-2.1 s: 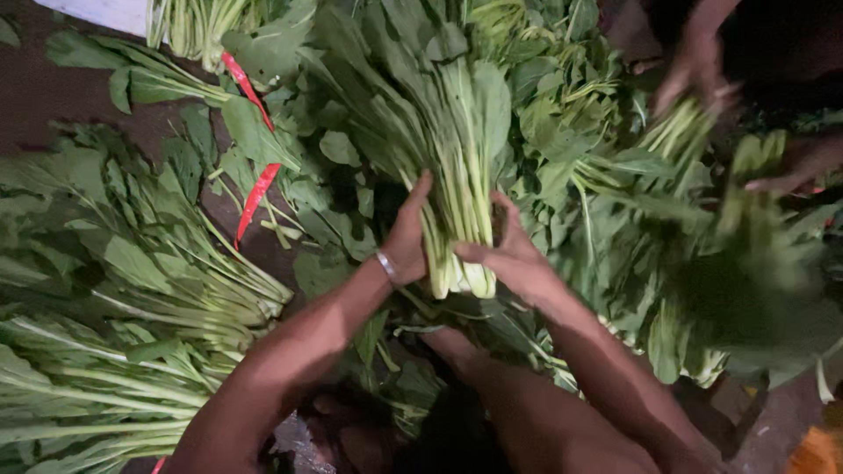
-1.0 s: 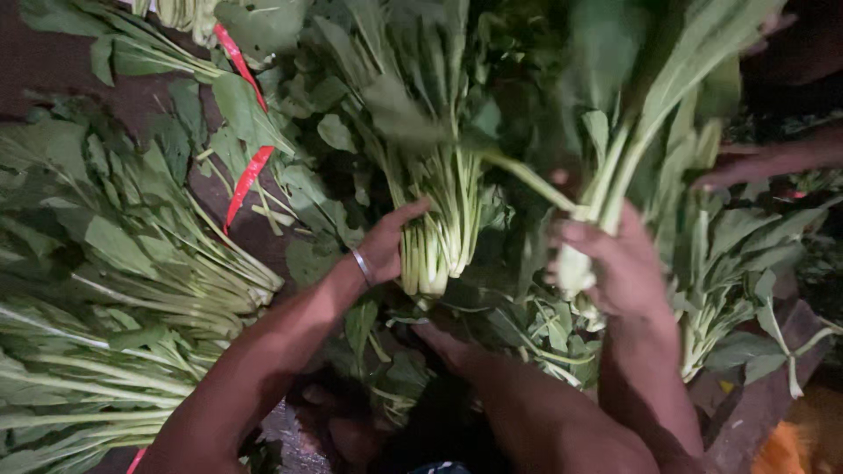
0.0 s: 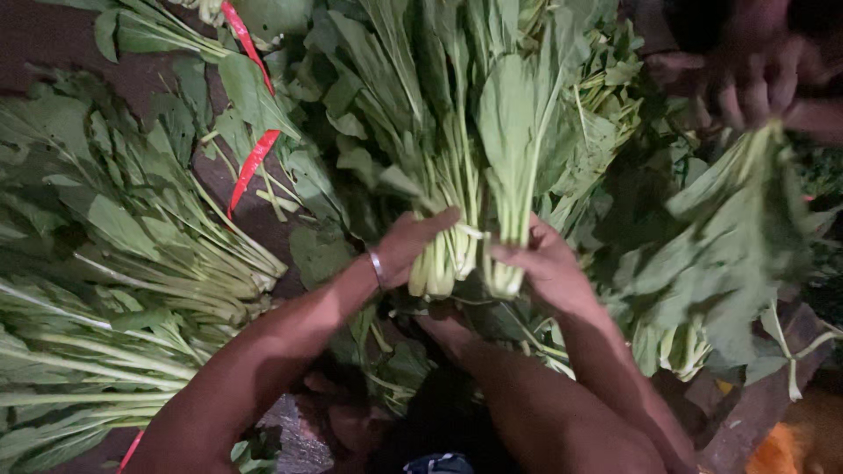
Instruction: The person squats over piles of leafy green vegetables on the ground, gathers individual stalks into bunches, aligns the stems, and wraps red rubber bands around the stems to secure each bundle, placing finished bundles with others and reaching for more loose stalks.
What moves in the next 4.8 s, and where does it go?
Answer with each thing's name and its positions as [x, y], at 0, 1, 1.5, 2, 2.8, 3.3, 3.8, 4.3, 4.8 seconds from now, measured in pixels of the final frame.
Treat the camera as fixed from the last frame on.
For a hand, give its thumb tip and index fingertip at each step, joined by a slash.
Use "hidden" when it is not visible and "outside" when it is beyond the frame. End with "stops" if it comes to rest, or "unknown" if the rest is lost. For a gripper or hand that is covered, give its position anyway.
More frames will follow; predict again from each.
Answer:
bunch of leafy greens with pale stems: [445, 171] [430, 168] [435, 176] [456, 177] [448, 176] [439, 165] [363, 211] [350, 61] [120, 299]
left hand: [459, 215]/[448, 214] [401, 195]/[442, 204] [425, 238]/[422, 196] [430, 273]/[381, 226] [397, 305]/[399, 290] [413, 259]/[403, 250] [345, 229]/[317, 211] [374, 212]/[288, 170] [179, 362]/[155, 350]
right hand: [499, 252]/[500, 234] [526, 219]/[519, 234] [475, 249]/[462, 255] [471, 236]/[451, 245] [461, 241]/[414, 222] [422, 269]/[410, 238] [340, 220]/[333, 194] [286, 222]/[290, 175] [138, 407]/[131, 301]

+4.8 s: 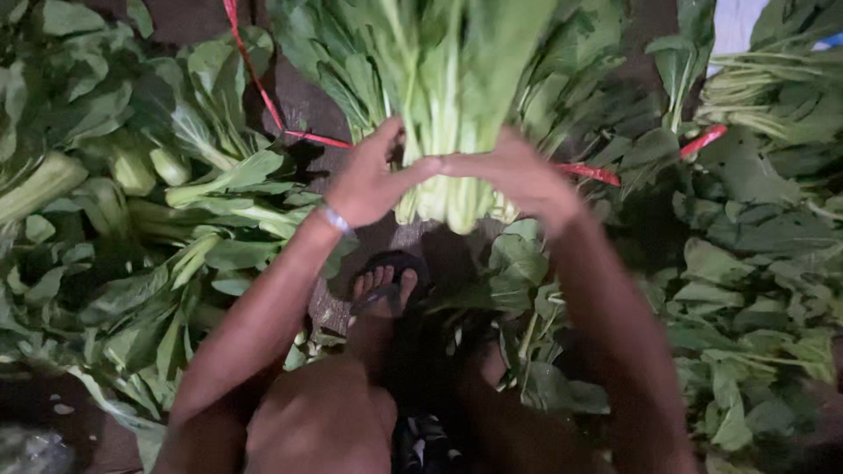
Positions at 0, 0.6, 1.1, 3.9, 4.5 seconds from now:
bunch of leafy greens with pale stems: [454, 99] [436, 98] [444, 92] hidden hidden
bunch of leafy greens with pale stems: hidden hidden hidden [754, 321] outside
left hand: [433, 169]/[410, 135] [403, 130]/[348, 95] [387, 151]/[364, 96] [441, 150]/[427, 85] [617, 254]/[630, 317]
right hand: [423, 161]/[470, 114] [431, 167]/[468, 104] [391, 238]/[390, 172] outside [736, 344]/[826, 353]

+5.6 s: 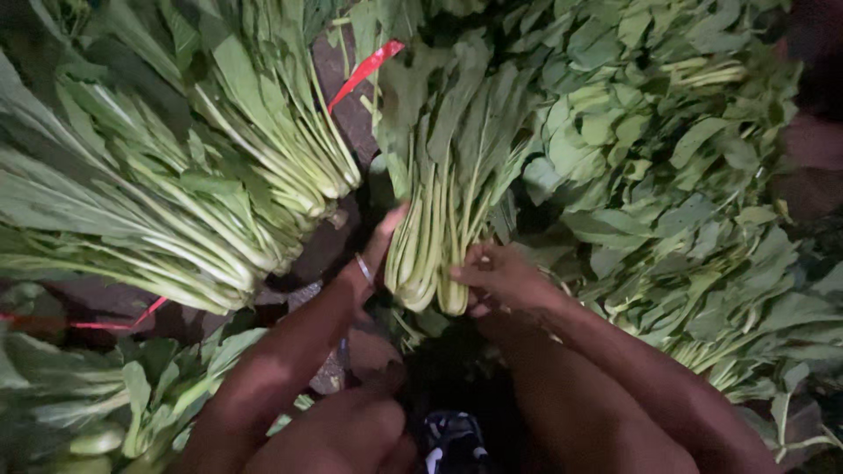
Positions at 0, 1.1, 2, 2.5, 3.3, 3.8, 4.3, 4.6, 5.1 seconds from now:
bunch of leafy greens with pale stems: [441, 191] [416, 175] [469, 191] [473, 155] [548, 110] [543, 138] [570, 94] [404, 140] [413, 152]
left hand: [410, 200]/[441, 208] [376, 169]/[431, 166] [453, 265]/[454, 218] [436, 243]/[433, 216] [518, 263]/[501, 193] [506, 293]/[506, 277] [451, 255]/[418, 194] [447, 195]/[441, 175] [440, 206]/[448, 199]
right hand: [454, 271]/[465, 269] [547, 330]/[554, 307] [495, 233]/[442, 235] [493, 209]/[466, 191] [558, 170]/[516, 132] [551, 186]/[525, 158] [575, 136]/[531, 71] [437, 177]/[450, 147] [448, 246]/[481, 169]

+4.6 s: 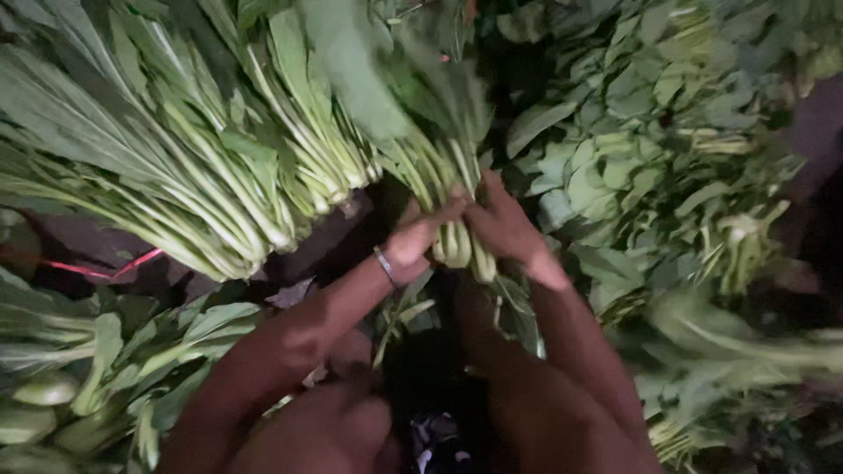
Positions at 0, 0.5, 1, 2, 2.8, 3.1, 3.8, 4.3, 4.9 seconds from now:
bunch of leafy greens with pale stems: [428, 145] [435, 158] [421, 143] [416, 154] [417, 154] [402, 153] [485, 125] [471, 263] [335, 95]
left hand: [459, 207]/[456, 186] [451, 216]/[458, 210] [432, 219]/[448, 217] [396, 206]/[433, 211] [419, 215]/[437, 214] [375, 198]/[429, 195] [461, 245]/[455, 181] [443, 203]/[446, 162] [325, 157]/[301, 133]
right hand: [455, 187]/[470, 161] [454, 256]/[497, 188] [448, 243]/[474, 178] [434, 247]/[453, 186] [479, 229]/[478, 201] [581, 367]/[567, 325] [434, 231]/[444, 172] [447, 195]/[416, 176] [346, 99]/[341, 73]

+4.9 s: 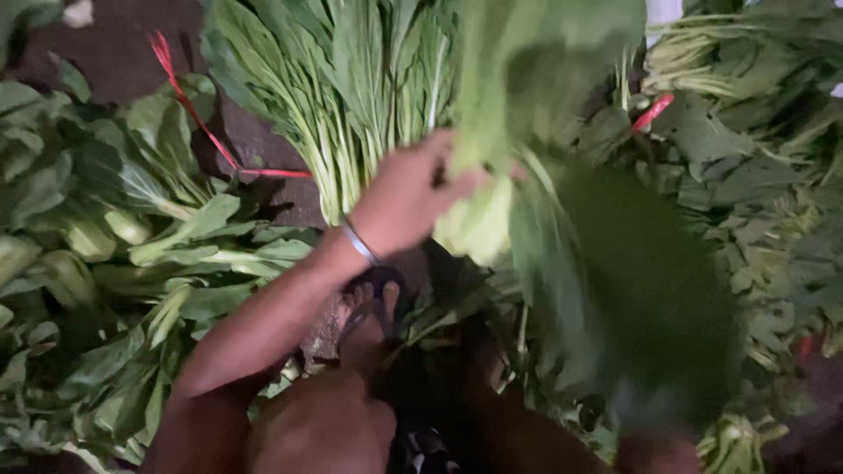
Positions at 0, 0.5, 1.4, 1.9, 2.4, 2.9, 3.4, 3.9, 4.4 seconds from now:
bunch of leafy greens with pale stems: [514, 145] [431, 117] [402, 109] hidden hidden hidden hidden hidden hidden
bunch of leafy greens with pale stems: hidden hidden hidden hidden [694, 266] [701, 275] [743, 294] [764, 326] [735, 253]
left hand: [479, 182]/[461, 155] [421, 179]/[399, 149] [428, 110]/[425, 67] [451, 125]/[439, 73] [394, 170]/[399, 126] [394, 193]/[407, 152] [424, 218]/[450, 194] [630, 326]/[731, 239] [708, 280]/[758, 253]
right hand: [524, 152]/[509, 133] [444, 167]/[475, 133] [390, 155]/[438, 94] [773, 197]/[772, 196] [757, 232]/[760, 247] [766, 244]/[758, 261] [820, 275]/[816, 285] outside outside

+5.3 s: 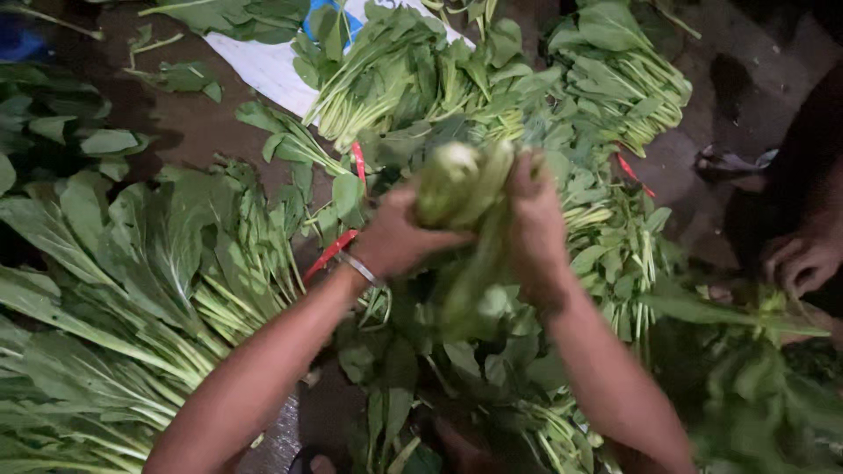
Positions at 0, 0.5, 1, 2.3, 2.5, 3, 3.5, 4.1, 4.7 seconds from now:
bunch of leafy greens with pale stems: [464, 217] [439, 288] [394, 285] [440, 411] [447, 387] [234, 215] [197, 315] [183, 340] hidden
left hand: [465, 241]/[460, 180] [375, 268]/[387, 210] [364, 306]/[402, 308] [398, 354]/[387, 313] [386, 354]/[388, 317] [289, 307]/[142, 261] [251, 381]/[157, 379] [194, 348]/[91, 333] [161, 384]/[144, 334]
right hand: [528, 159]/[505, 168] [420, 308]/[414, 265] [389, 366]/[388, 375] [378, 345]/[376, 318] [383, 344]/[377, 317] [283, 290]/[280, 263] [253, 339]/[274, 283] [225, 319]/[236, 289] [485, 107]/[484, 109]

